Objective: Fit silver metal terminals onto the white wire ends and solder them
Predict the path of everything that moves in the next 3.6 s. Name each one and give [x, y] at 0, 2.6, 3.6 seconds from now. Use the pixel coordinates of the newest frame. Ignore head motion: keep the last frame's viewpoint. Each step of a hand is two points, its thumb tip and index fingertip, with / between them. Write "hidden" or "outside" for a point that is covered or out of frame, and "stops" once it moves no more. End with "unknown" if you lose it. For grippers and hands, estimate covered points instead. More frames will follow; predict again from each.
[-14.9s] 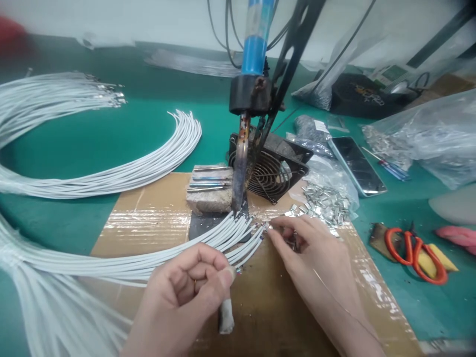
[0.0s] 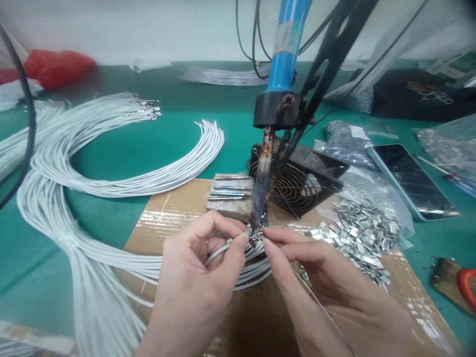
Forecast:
white wire: [218, 253] [233, 299] [254, 281]
thin solder wire: [321, 305] outside outside
small tape-wrapped tool: hidden [191, 279] outside
left hand: [248, 232]/[250, 245] [192, 299]/[187, 303] [298, 327]/[287, 341]
right hand: [267, 248]/[266, 261] [329, 281]/[322, 294] [315, 291]/[312, 286]

